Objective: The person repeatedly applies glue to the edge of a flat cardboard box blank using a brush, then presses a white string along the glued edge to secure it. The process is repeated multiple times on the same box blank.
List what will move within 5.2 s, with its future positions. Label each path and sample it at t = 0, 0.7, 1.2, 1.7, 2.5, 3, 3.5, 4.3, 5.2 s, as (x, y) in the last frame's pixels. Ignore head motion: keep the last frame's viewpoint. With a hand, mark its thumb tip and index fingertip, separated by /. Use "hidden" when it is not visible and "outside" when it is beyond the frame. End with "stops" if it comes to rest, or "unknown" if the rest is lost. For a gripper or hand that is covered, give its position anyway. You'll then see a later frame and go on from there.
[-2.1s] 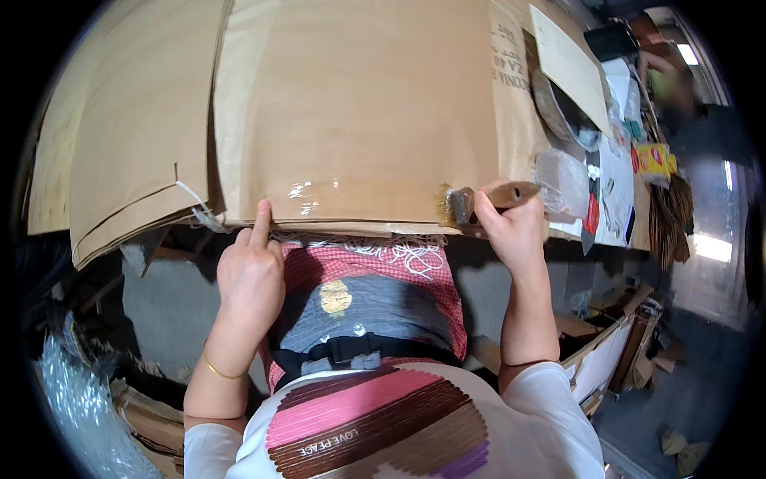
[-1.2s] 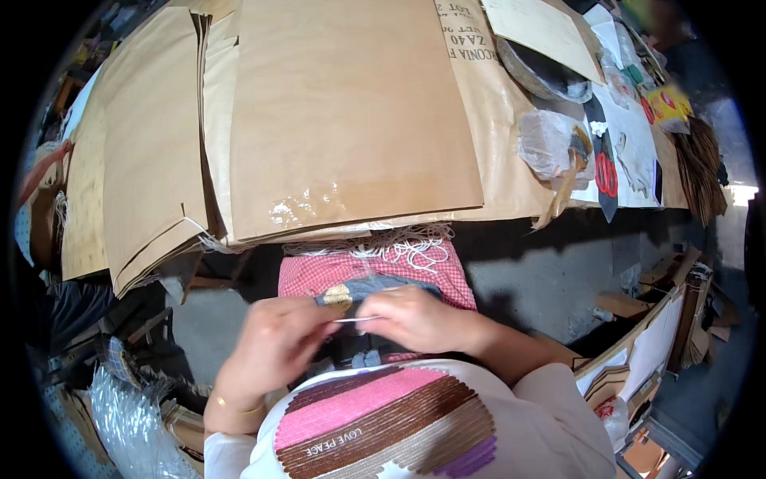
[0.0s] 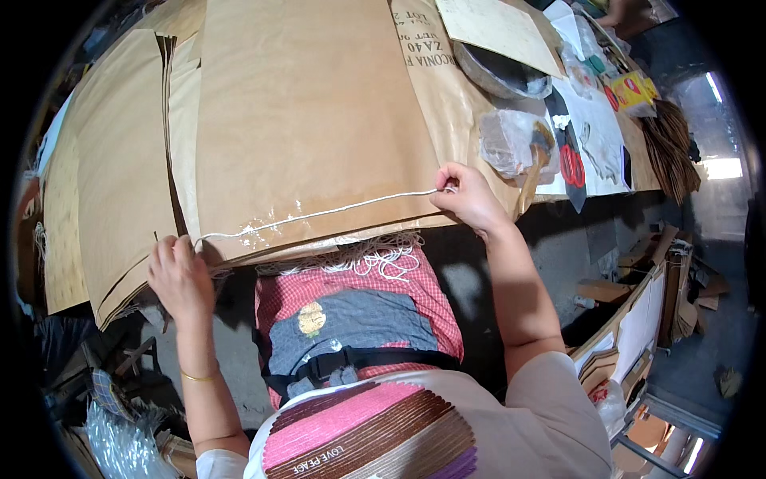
wooden-handled glue brush: (534, 171) (534, 171) (534, 171) (534, 171) (534, 171) (534, 171) (539, 165) (271, 221) (548, 135)
flat brown paper bag blank: (305, 108) (295, 91) (296, 105) (302, 94) (140, 148) (132, 154) (113, 164) stops
white string: (321, 213) (310, 217) (435, 193) (376, 199) (272, 216) (191, 261) (165, 258) stops
white string: hidden hidden hidden hidden hidden hidden hidden (280, 298) (309, 309)
left hand: (192, 256)/(189, 242) (244, 256)/(237, 235) (306, 261)/(281, 206) (224, 236)/(212, 213) (111, 309)/(121, 311) (94, 299)/(97, 306) (281, 298)/(279, 292) (269, 303)/(263, 298) (254, 283)/(248, 280)
right hand: (432, 199)/(439, 193) (405, 191)/(408, 192) (330, 243)/(332, 190) (425, 189)/(441, 172) (284, 183)/(279, 167) (256, 276)/(249, 262) (551, 179)/(545, 155) (263, 218)/(268, 223) (549, 141)/(540, 127)

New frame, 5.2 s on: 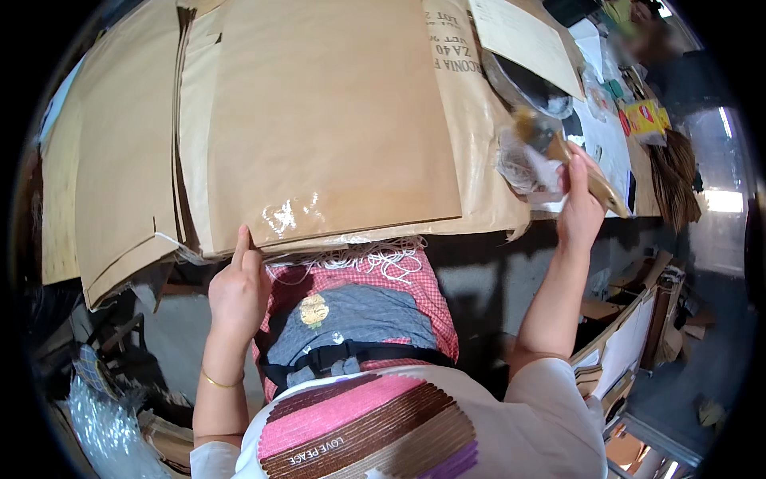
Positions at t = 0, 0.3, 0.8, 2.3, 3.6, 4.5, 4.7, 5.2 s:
wooden-handled glue brush: (567, 158) (554, 178) stops
flat brown paper bag blank: (329, 108) (329, 108) (329, 108) (320, 89) (322, 85) (298, 75) (160, 115) (130, 134)
white string: (316, 304) (333, 311) (347, 222) (334, 200) (334, 200) (429, 232) (293, 215) (162, 248)
left hand: (258, 271)/(252, 268) (304, 340)/(298, 340) (189, 248)/(192, 243) (266, 280)/(260, 225) (273, 246)/(228, 201) (204, 257)/(204, 261) (112, 286)/(121, 290) (78, 275)/(76, 277)
right hand: (567, 164)/(561, 149) (415, 273)/(407, 250) (481, 219)/(475, 212) (424, 208)/(425, 201) (416, 203)/(446, 166) (445, 191)/(441, 176) (316, 180)/(313, 158) (309, 292)/(290, 273)

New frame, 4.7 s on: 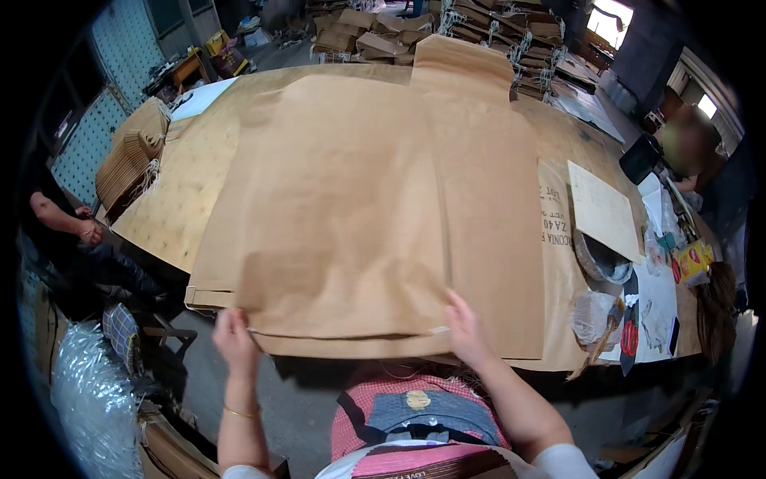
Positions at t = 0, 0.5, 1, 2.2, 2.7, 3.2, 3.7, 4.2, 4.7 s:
wooden-handled glue brush: (604, 335) (604, 335) (633, 322) (513, 336) (449, 335) (535, 338) (618, 328) (608, 334) (608, 334)
flat brown paper bag blank: (341, 204) (287, 192) stops
white string: (439, 329) (325, 309) stops
white string: hidden hidden hidden (399, 371) hidden hidden hidden (443, 409) (462, 334)
left hand: (238, 306)/(243, 313) (183, 266)/(178, 265) (396, 371)/(398, 363) (384, 383)/(382, 382) (382, 368)/(381, 364) (377, 367)/(376, 364) (376, 365)/(374, 364) (397, 405)/(403, 402) (355, 319)/(352, 319)
right hand: (448, 309)/(447, 291) (431, 384)/(417, 368) (624, 320)/(627, 314) (517, 339)/(518, 326) (441, 339)/(442, 331) (527, 336)/(530, 339) (617, 330)/(617, 320) (474, 420)/(466, 412) (538, 343)/(538, 342)

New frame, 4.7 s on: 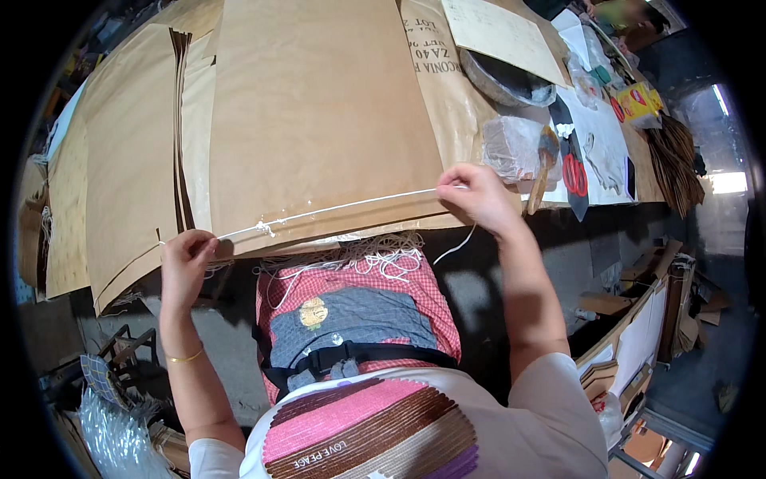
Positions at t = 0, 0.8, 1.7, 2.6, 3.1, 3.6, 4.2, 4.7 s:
wooden-handled glue brush: (543, 169) (543, 169) (543, 169) (543, 169) (543, 169) (543, 169) (572, 110) (550, 83)
flat brown paper bag blank: (317, 108) (317, 108) (312, 118) (293, 91) (113, 156) (125, 157) (138, 158) (138, 158)
white string: (329, 210) (344, 210) (429, 208) (427, 249) (200, 245) (186, 249) (164, 256) (164, 256)
left hand: (212, 243)/(211, 244) (240, 248)/(241, 222) (319, 258)/(281, 203) (229, 260)/(227, 264) (90, 283)/(95, 292) (94, 284)/(88, 280) (298, 267)/(298, 254) (292, 282)/(292, 279)
right hand: (442, 194)/(443, 194) (430, 198)/(440, 185) (344, 234)/(350, 185) (438, 201)/(437, 185) (192, 213)/(186, 192) (452, 206)/(440, 191) (560, 108)/(559, 109) (542, 75)/(544, 87)

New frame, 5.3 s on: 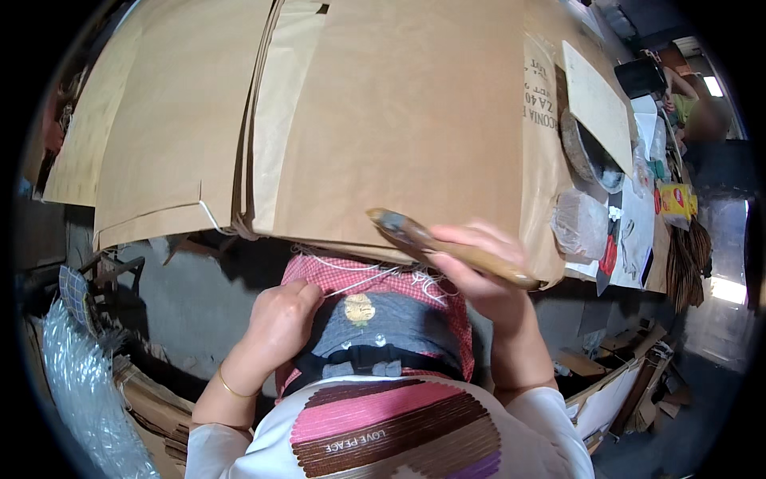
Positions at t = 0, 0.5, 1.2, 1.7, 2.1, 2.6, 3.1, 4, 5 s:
wooden-handled glue brush: (445, 248) (391, 232) (547, 231) (596, 244) stops
flat brown paper bag blank: (407, 114) (407, 114) (407, 114) (407, 114) (407, 114) (407, 114) (411, 113) (418, 106) (194, 76)
white string: (357, 284) hidden hidden (395, 340) (432, 225) (428, 220) (416, 222) (416, 222) (289, 199)
left hand: (312, 306)/(312, 302) (317, 274)/(315, 269) (304, 274)/(304, 271) (379, 351)/(375, 348) (309, 216)/(308, 212) (309, 210)/(311, 198) (331, 246)/(341, 218) (339, 236)/(298, 175) (95, 229)/(103, 235)
right hand: (448, 253)/(451, 232) (382, 236)/(383, 224) (563, 230)/(560, 221) (424, 327)/(420, 308) (521, 246)/(518, 242) (503, 242)/(514, 240) (490, 244)/(491, 234) (483, 234)/(521, 210) (301, 184)/(300, 152)

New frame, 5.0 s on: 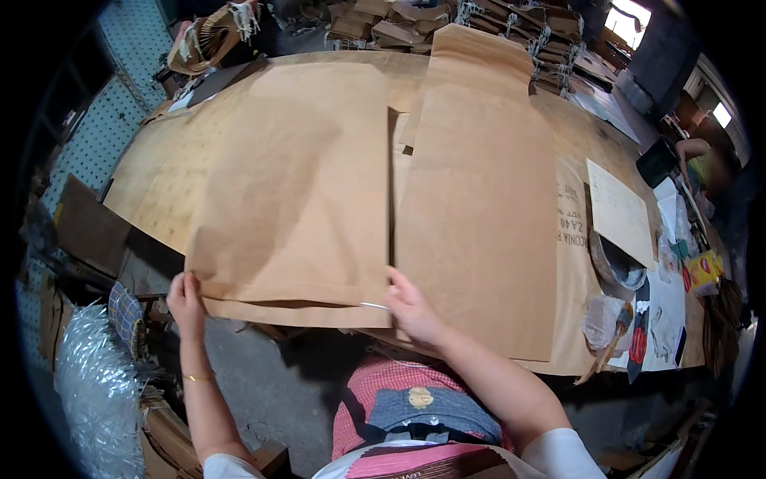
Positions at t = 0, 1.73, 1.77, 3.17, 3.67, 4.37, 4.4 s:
wooden-handled glue brush: (614, 340) (482, 327) (494, 328) (618, 338) stops
white string: (376, 305) (328, 305) stops
white string: hidden hidden hidden (476, 364) (469, 332) (481, 335) (478, 335)
left hand: (192, 273)/(197, 281) (387, 362)/(389, 353) (388, 362)/(389, 354) (364, 347)/(370, 340) (381, 316)/(381, 312) (387, 329)/(403, 319) (388, 332)/(406, 321)
right hand: (386, 295)/(386, 270) (470, 317)/(471, 327) (483, 319)/(485, 330) (559, 374)/(556, 365) (543, 342)/(546, 342) (539, 343)/(550, 335) (538, 344)/(548, 335)

